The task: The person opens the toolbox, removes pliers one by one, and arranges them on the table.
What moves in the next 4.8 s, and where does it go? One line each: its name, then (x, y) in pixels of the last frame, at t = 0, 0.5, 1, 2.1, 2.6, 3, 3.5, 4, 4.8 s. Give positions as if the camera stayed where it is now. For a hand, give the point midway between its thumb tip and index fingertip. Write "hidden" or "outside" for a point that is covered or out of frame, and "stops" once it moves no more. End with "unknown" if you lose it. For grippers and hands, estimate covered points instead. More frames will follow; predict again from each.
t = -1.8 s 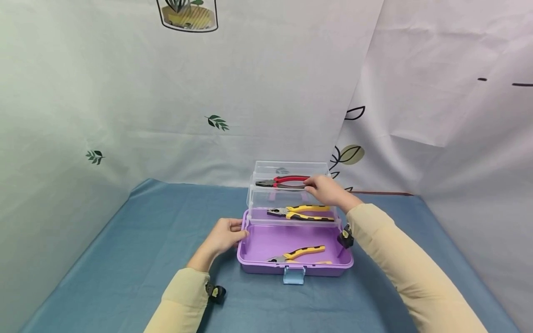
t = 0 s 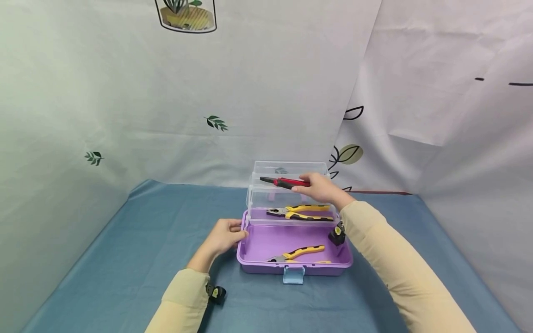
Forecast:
red and black pliers: (285, 183) (285, 181) (286, 180) (304, 181) (312, 183) (319, 186) (325, 193) (334, 196) (349, 201)
right hand: (293, 183) (295, 190) (295, 186) (315, 189) (323, 194) (330, 199) (336, 206) (343, 210) (359, 216)

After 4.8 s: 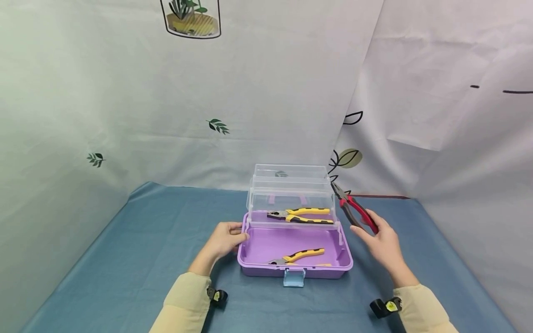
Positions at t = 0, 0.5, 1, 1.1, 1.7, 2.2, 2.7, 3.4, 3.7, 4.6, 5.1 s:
red and black pliers: (349, 203) (354, 206) (358, 210) (360, 211) (364, 214) (366, 220) (365, 222) (365, 225) stops
right hand: (359, 219) (363, 222) (369, 226) (370, 226) (374, 231) (374, 235) (374, 237) (372, 241) stops

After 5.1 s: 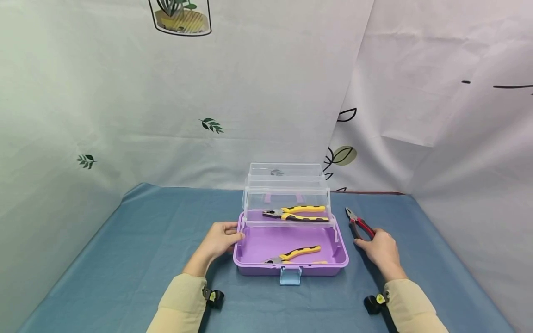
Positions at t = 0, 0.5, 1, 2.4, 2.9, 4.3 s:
right hand: (366, 240) (366, 242) (364, 244) (349, 224) (346, 221) (321, 214)

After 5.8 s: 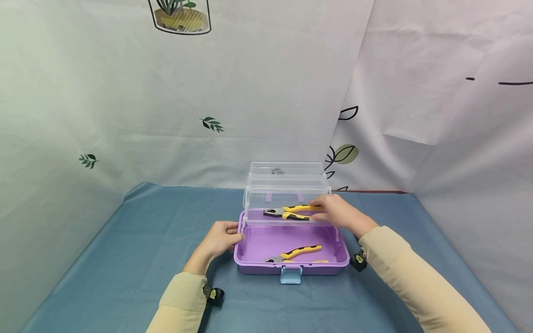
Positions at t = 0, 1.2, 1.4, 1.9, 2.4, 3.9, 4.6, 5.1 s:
yellow and black pliers: (292, 213) (292, 212) (292, 211) (293, 210) (295, 212) (300, 212) (304, 209) (310, 208)
right hand: (307, 214) (304, 213) (304, 213) (302, 215) (305, 218) (312, 218) (318, 218) (323, 218)

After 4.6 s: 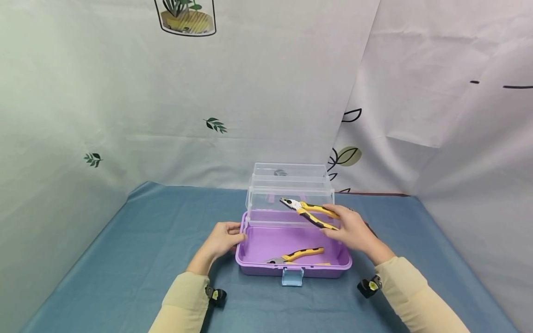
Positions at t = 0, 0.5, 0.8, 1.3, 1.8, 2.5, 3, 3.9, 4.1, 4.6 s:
yellow and black pliers: (306, 211) (312, 209) (318, 209) (325, 210) (332, 212) (340, 213) (345, 215) (355, 216) (357, 216) (362, 217)
right hand: (320, 220) (325, 220) (330, 221) (338, 223) (344, 225) (351, 228) (356, 230) (367, 232) (369, 232) (374, 233)

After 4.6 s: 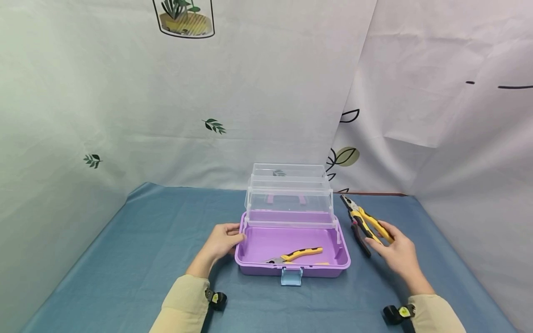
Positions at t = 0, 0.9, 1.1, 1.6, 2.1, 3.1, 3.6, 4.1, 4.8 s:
yellow and black pliers: (361, 216) (372, 218) (375, 219) (380, 219) (382, 220) (382, 221) (381, 223) (380, 224) (379, 227)
right hand: (372, 232) (383, 235) (386, 235) (390, 236) (393, 235) (391, 236) (390, 236) (389, 236) (386, 237)

